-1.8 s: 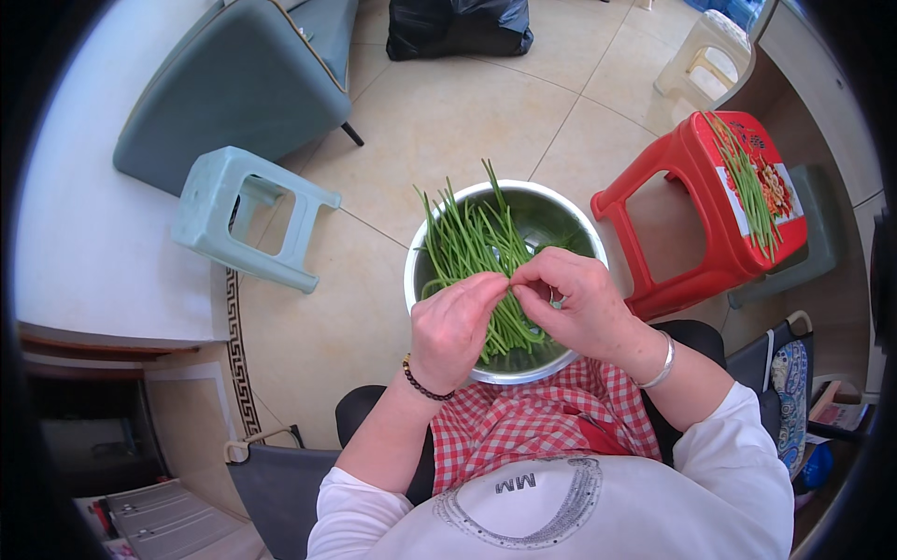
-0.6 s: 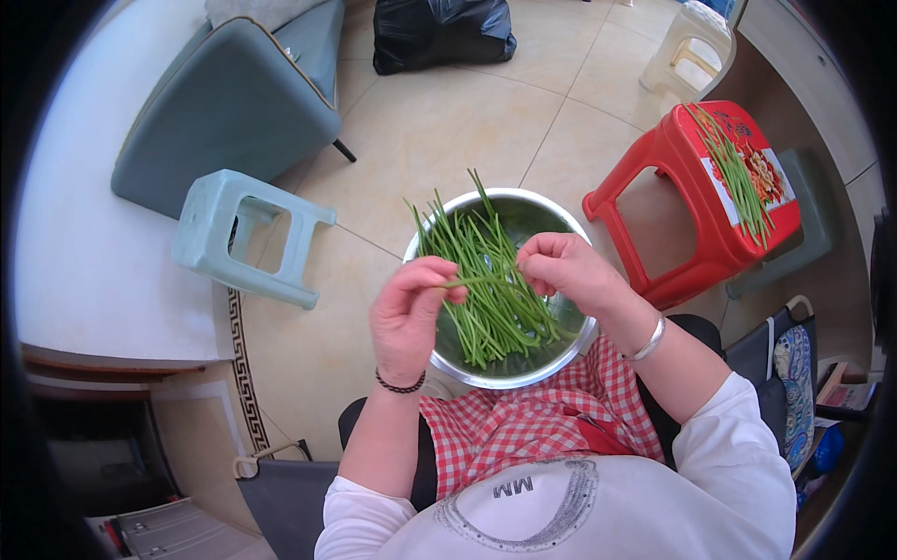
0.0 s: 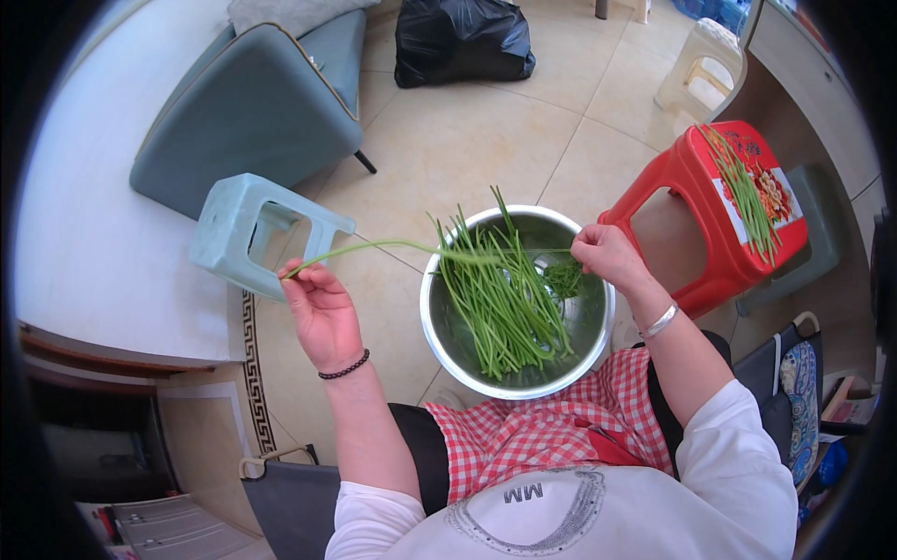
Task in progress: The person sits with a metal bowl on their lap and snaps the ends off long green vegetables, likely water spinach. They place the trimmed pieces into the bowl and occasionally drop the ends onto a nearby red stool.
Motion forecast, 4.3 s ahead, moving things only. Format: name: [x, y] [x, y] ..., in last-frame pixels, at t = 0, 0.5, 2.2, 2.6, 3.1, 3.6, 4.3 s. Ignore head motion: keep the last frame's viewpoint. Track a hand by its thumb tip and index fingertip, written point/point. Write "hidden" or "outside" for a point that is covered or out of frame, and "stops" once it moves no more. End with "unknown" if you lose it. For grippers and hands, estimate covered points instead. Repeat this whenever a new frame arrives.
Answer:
long green vegetable stem: [392, 242] [344, 241] [500, 287] [430, 286] [495, 285] [513, 298] [421, 265]
left hand: [281, 285]/[283, 271] [245, 297]/[250, 284] [493, 300]/[492, 285] [500, 307]/[507, 294] [491, 301]/[490, 287] [506, 307]/[507, 296] [344, 267]/[351, 254]
right hand: [576, 248]/[576, 253] [592, 247]/[597, 248] [523, 295]/[519, 287] [527, 302]/[527, 299] [526, 296]/[523, 294] [525, 300]/[523, 297] [575, 239]/[572, 244]

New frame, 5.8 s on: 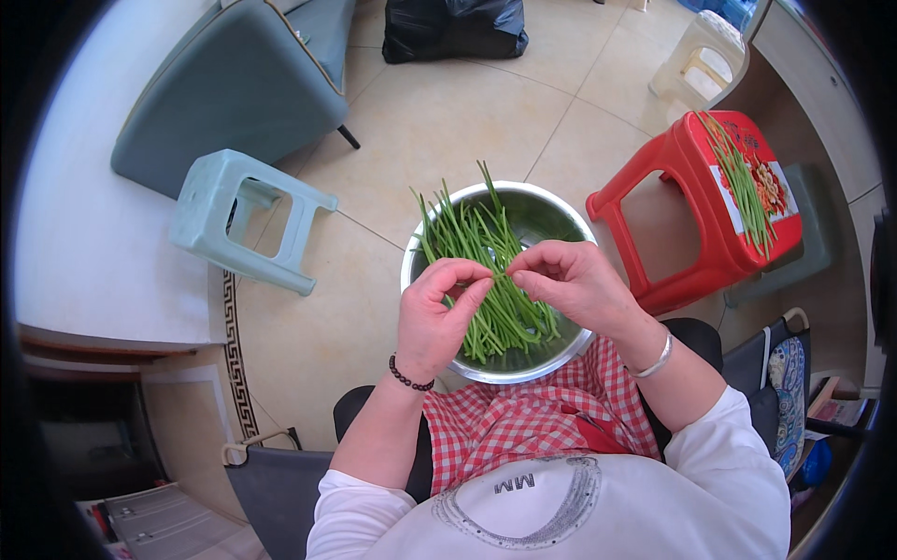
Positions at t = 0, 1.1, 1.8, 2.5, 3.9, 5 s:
long green vegetable stem: [496, 276] [505, 303] [463, 272] [416, 238] [343, 249] [395, 253]
left hand: [483, 285]/[484, 274] [496, 308]/[496, 293] [430, 258]/[434, 247] [315, 240]/[319, 229] [306, 240]/[306, 230] [478, 279]/[486, 268]
right hand: [521, 277]/[515, 274] [517, 300]/[512, 302] [524, 268]/[520, 271] [569, 219]/[565, 226] [596, 230]/[591, 227] [507, 276]/[503, 280]

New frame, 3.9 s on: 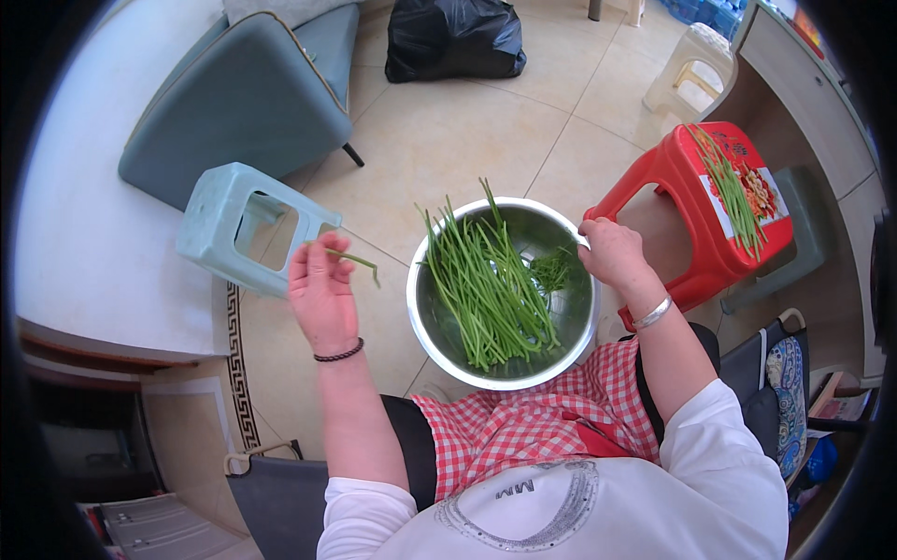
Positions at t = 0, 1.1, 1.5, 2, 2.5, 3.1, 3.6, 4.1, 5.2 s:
long green vegetable stem: [353, 259] [403, 263] [413, 273] [423, 285] [504, 287] [495, 283] [502, 287] [461, 274] [417, 277]
left hand: [318, 250]/[318, 241] [480, 287]/[488, 277] [488, 292]/[495, 280] [489, 287]/[489, 276] [492, 291]/[495, 282] [486, 288]/[486, 276] [492, 290]/[495, 284] [438, 259]/[446, 252] [487, 288]/[495, 271]
right hand: [591, 242]/[587, 239] [508, 284]/[504, 288] [509, 286]/[509, 287] [513, 284]/[506, 287] [517, 290]/[515, 294] [508, 286]/[504, 283] [512, 289]/[512, 291] [499, 288]/[504, 292] [509, 282]/[503, 284]

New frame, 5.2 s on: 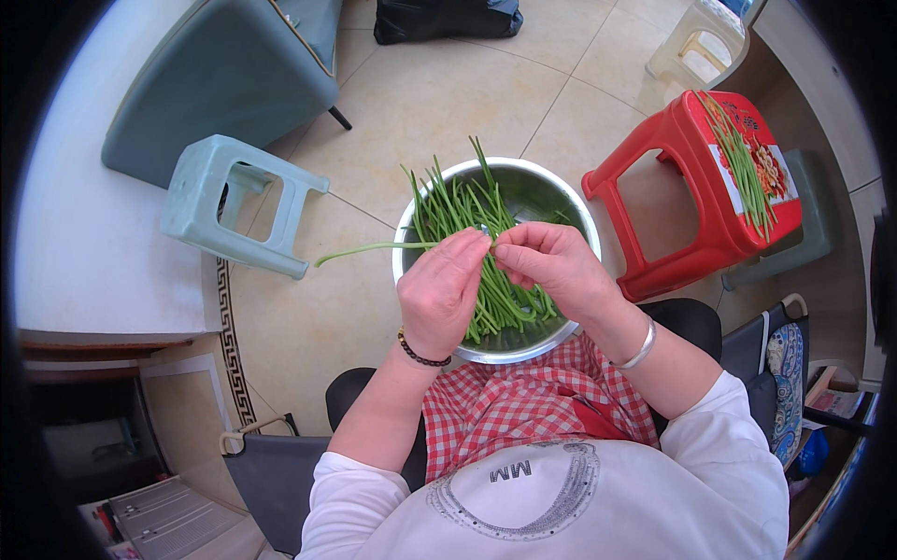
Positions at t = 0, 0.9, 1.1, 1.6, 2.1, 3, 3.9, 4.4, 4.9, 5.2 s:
long green vegetable stem: [399, 245] [495, 246] [495, 245] [458, 233] [390, 209] [311, 203] [424, 223] [466, 246] [485, 245] [391, 268]
left hand: [477, 257]/[486, 238] [486, 258]/[487, 238] [485, 255]/[485, 239] [401, 222]/[414, 215] [300, 218]/[314, 212] [237, 240]/[249, 229] [343, 214]/[357, 210] [433, 226]/[443, 217] [478, 255]/[475, 240] [481, 258]/[481, 244]
right hand: [502, 250]/[495, 252] [504, 246]/[498, 249] [502, 250]/[496, 254] [508, 245]/[504, 248] [551, 201]/[546, 205] [612, 163]/[603, 174] [548, 227]/[554, 223] [485, 280]/[481, 276] [507, 246]/[500, 243] [512, 246]/[508, 237]

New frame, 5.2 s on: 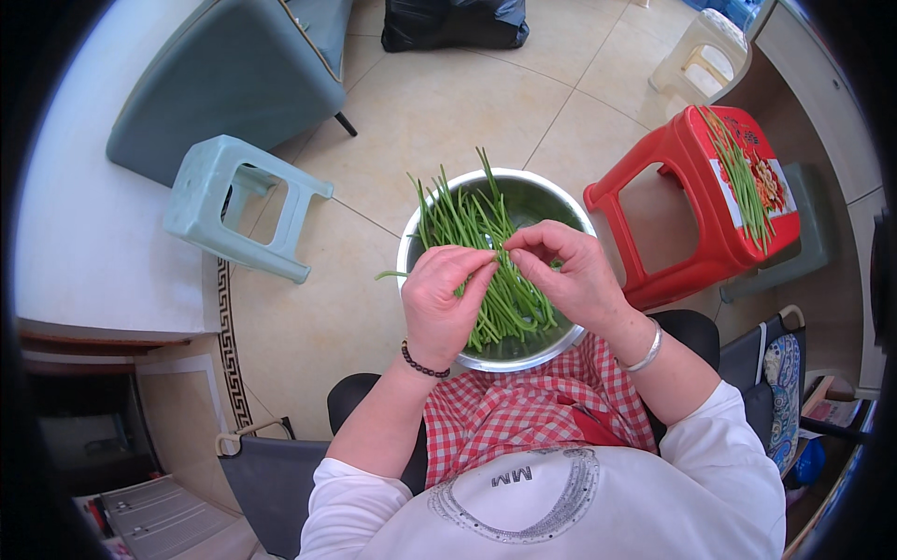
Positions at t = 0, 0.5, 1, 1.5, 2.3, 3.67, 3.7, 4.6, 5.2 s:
long green vegetable stem: [399, 274] [409, 250] [465, 259] [482, 261] [457, 251] [477, 250] [477, 250] [487, 242] [494, 251]
left hand: [487, 267]/[488, 253] [490, 270]/[497, 259] [411, 229]/[419, 227] [467, 250]/[471, 238] [430, 233]/[434, 228] [476, 267]/[492, 263] [476, 268]/[492, 263] [494, 264]/[491, 256] [489, 266]/[488, 253]
right hand: [518, 256]/[515, 247] [520, 267]/[520, 262] [502, 271]/[495, 272] [496, 283]/[494, 299] [504, 278]/[498, 282] [542, 228]/[540, 219] [546, 221]/[544, 213] [513, 246]/[502, 249] [523, 236]/[514, 248]

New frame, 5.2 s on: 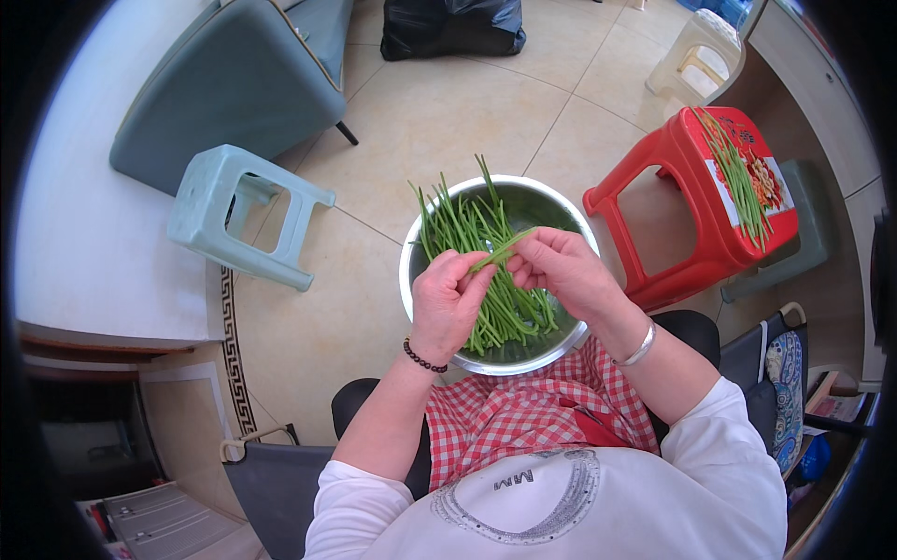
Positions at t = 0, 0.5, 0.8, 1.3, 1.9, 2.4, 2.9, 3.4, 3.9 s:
long green vegetable stem: [493, 256] [496, 251] [466, 243] [373, 226] [435, 238] [479, 262] [479, 255] [486, 268] [485, 251]
left hand: [489, 271]/[487, 259] [493, 269]/[490, 258] [480, 261]/[479, 250] [357, 227]/[364, 215] [425, 235]/[433, 227] [468, 250]/[473, 246] [472, 250]/[483, 248] [474, 255]/[484, 252] [488, 267]/[483, 256]
right hand: [521, 241]/[512, 252] [524, 238]/[519, 252] [518, 244]/[513, 260] [556, 207]/[554, 231] [565, 242]/[569, 226] [489, 277]/[498, 256] [539, 233]/[538, 224] [519, 246]/[525, 249] [521, 258]/[512, 257]

